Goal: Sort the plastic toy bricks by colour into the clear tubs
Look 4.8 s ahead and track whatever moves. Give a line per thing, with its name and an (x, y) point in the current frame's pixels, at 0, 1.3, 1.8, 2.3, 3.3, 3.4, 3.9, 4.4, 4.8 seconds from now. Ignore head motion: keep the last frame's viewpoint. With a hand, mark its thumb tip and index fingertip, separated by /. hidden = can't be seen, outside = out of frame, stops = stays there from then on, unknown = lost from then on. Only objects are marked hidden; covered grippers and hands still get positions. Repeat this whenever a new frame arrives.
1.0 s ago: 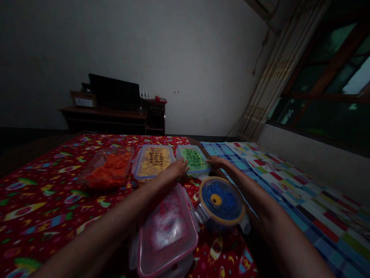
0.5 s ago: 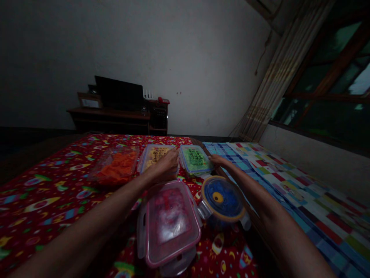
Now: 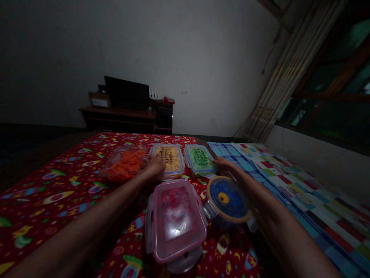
clear tub of orange bricks: (125, 165) (132, 163) stops
pink-lidded tub of red bricks: (177, 220) (177, 220) (177, 220) (177, 220) (182, 209) stops
round tub of blue bricks: (229, 202) (229, 202) (229, 202) (229, 202) (224, 194) (224, 193) (228, 202) stops
right hand: (215, 162)/(211, 161) (212, 160)/(216, 164) (214, 163)/(218, 169) (231, 167)/(234, 174) (232, 182)/(227, 186) (232, 182)/(227, 186) (198, 247)/(191, 223) (207, 234)/(194, 215) (204, 231)/(193, 214)

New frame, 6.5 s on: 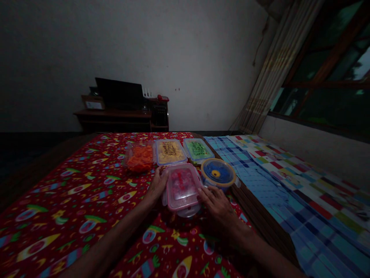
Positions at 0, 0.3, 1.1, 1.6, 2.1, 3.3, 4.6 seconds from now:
left hand: (167, 169)/(164, 165) (160, 183)/(160, 179) (165, 192)/(161, 184) (170, 199)/(174, 190) (170, 199)/(172, 190) (111, 215)/(116, 211) (113, 225)/(125, 220)
right hand: (207, 203)/(198, 190) (227, 187)/(228, 170) (223, 196)/(217, 184) (204, 206)/(196, 204) (203, 203)/(197, 207) (128, 273)/(141, 260) (127, 269)/(139, 262)

